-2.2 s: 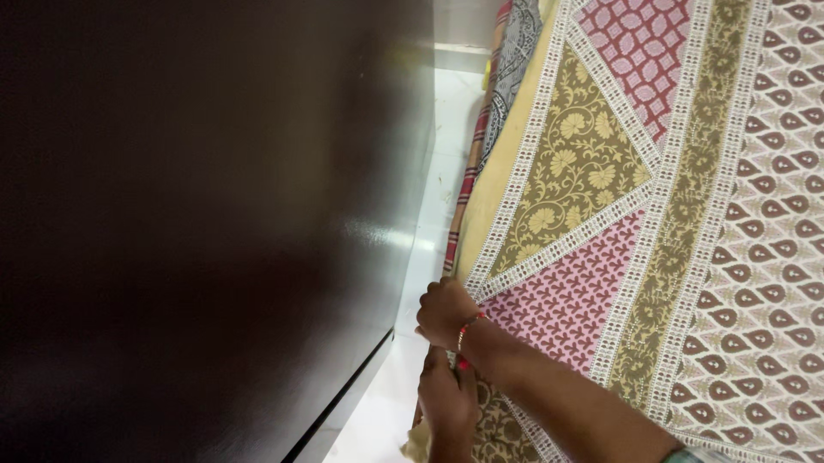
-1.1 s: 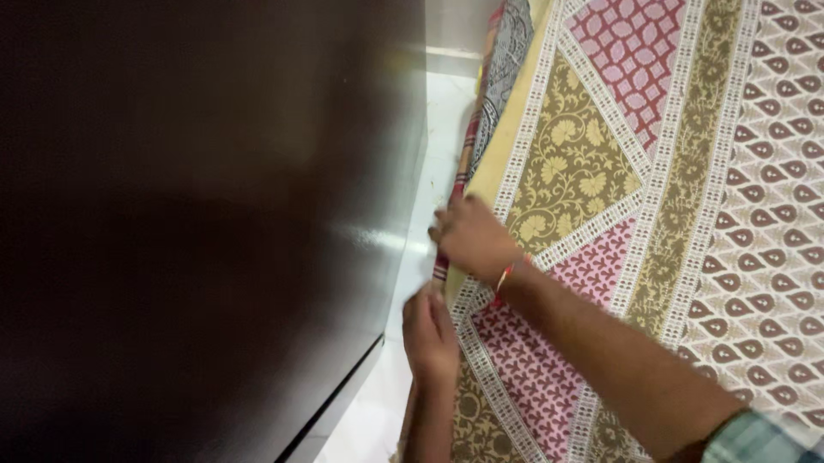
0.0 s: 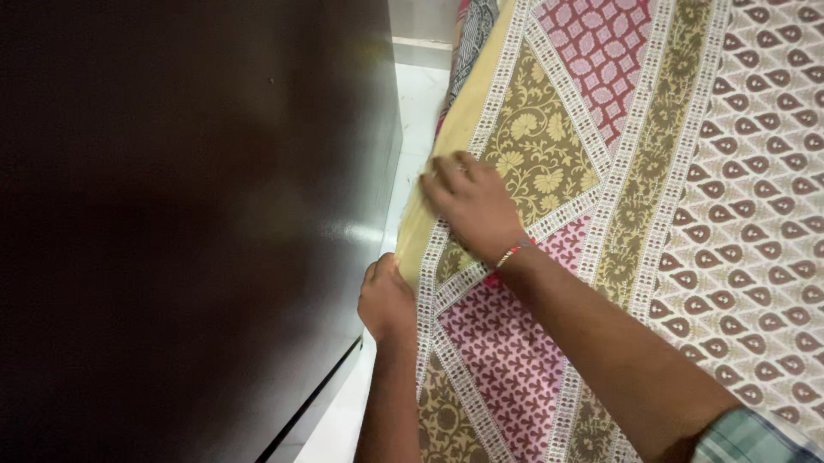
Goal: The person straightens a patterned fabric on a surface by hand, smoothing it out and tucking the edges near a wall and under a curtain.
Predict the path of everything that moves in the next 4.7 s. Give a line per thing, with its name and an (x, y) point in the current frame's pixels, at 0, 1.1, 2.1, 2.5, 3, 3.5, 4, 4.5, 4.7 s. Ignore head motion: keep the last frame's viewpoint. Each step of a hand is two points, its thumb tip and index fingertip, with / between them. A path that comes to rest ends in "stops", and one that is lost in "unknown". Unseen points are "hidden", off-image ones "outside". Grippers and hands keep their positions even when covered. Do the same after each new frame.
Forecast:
patterned bedsheet: (618, 225) (648, 115) (632, 55) (639, 63) (641, 100) (648, 131) stops
left hand: (394, 265)/(395, 259) (489, 234)/(463, 207) (512, 234)/(489, 207) (510, 237)/(486, 208) (508, 229)/(483, 202) (449, 205)/(450, 207) (460, 205)/(464, 192) (502, 210)/(491, 195) (499, 208)/(481, 201)
right hand: (438, 201)/(431, 174) (501, 18)/(515, 22) outside (463, 90)/(460, 82) (466, 125)/(469, 118) (457, 124)/(453, 124) (464, 181)/(478, 176) (463, 194)/(476, 183) (464, 193)/(480, 182)

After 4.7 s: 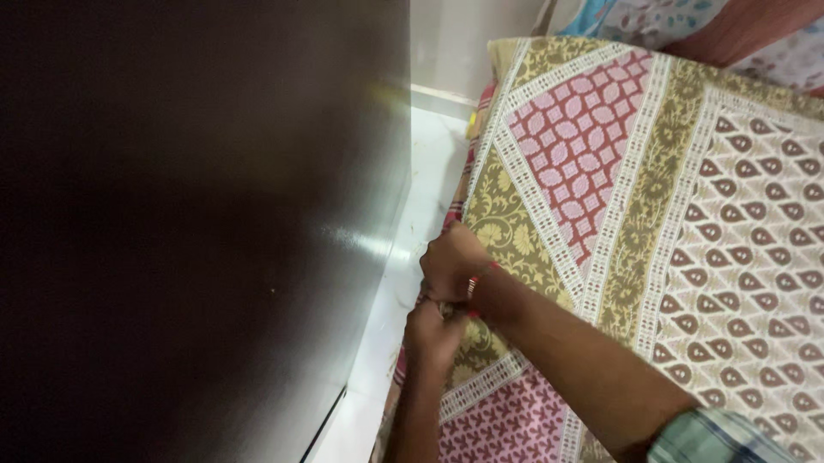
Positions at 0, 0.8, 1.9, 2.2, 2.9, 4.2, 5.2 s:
patterned bedsheet: (624, 244) (681, 197) (608, 187) (629, 183) (708, 231) (685, 124) (746, 92)
left hand: (471, 309)/(451, 295) (497, 200)/(463, 174) (496, 214)/(462, 187) (493, 210)/(464, 188) (489, 211)/(461, 185) (563, 64)/(517, 33) (529, 88)/(506, 61)
right hand: (434, 290)/(451, 278) (517, 119)/(520, 92) (547, 53)/(556, 71) (551, 31)/(564, 48) (761, 179)/(792, 137) (752, 190)/(766, 166) (599, 78)/(594, 52)

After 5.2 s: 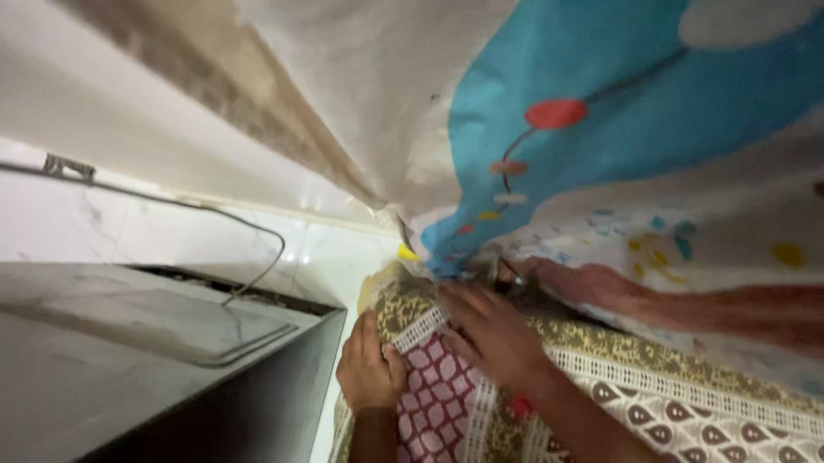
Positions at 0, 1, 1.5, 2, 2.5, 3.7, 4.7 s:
patterned bedsheet: (586, 379) (583, 418) (604, 418) (596, 408) (630, 434) outside outside
left hand: (391, 346)/(370, 311) (389, 306)/(403, 297) (426, 306)/(414, 303) (428, 288)/(416, 296) (496, 318)/(473, 318) (602, 375)/(581, 340) (660, 392)/(645, 358)
right hand: (456, 338)/(454, 304) (414, 287)/(420, 293) (439, 280)/(446, 283) (441, 278)/(451, 281) (496, 313)/(503, 301) (621, 354)/(633, 357) (665, 361)/(666, 368)

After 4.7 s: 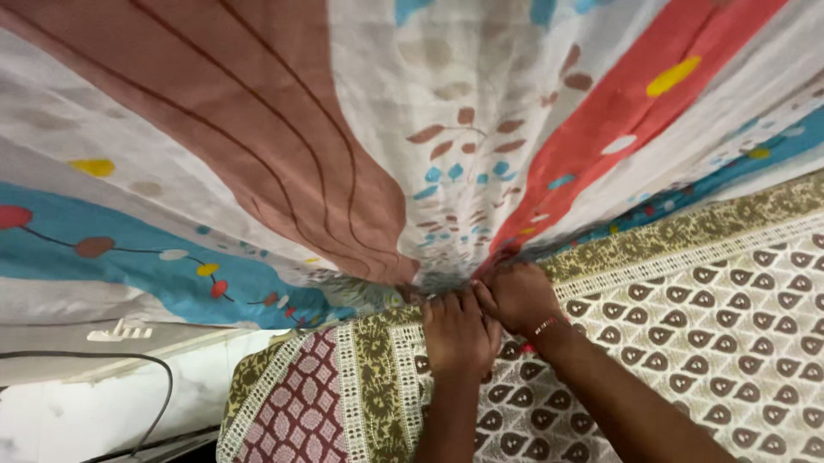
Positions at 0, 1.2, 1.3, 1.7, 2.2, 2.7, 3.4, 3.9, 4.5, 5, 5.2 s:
patterned bedsheet: (618, 341) (584, 355) (576, 355) (574, 363) (664, 345) (717, 348) outside outside outside outside outside
left hand: (485, 314)/(464, 293) (492, 297)/(463, 279) (493, 294)/(464, 278) (483, 279)/(463, 259) (546, 336)/(521, 297) (541, 337)/(515, 296) (620, 303)/(602, 262) (634, 284)/(617, 251) (637, 283)/(623, 251) (650, 271)/(633, 242) (644, 274)/(629, 244)
right hand: (473, 286)/(489, 293) (543, 263)/(555, 250) (547, 257)/(550, 240) (526, 268)/(533, 258) (565, 316)/(565, 277) (632, 324)/(647, 281) (634, 289)/(636, 252) (655, 273)/(648, 239) (719, 255)/(713, 219) (723, 256)/(709, 222) (721, 260)/(707, 226)

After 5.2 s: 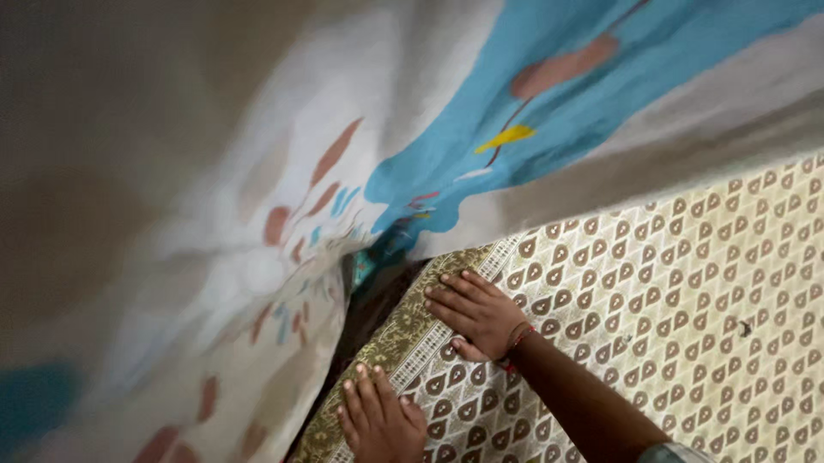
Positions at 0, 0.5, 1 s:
patterned bedsheet: (618, 328) (492, 368) (488, 379)
right hand: (453, 339)/(430, 300) (457, 315)/(440, 284) (450, 313)/(427, 287)

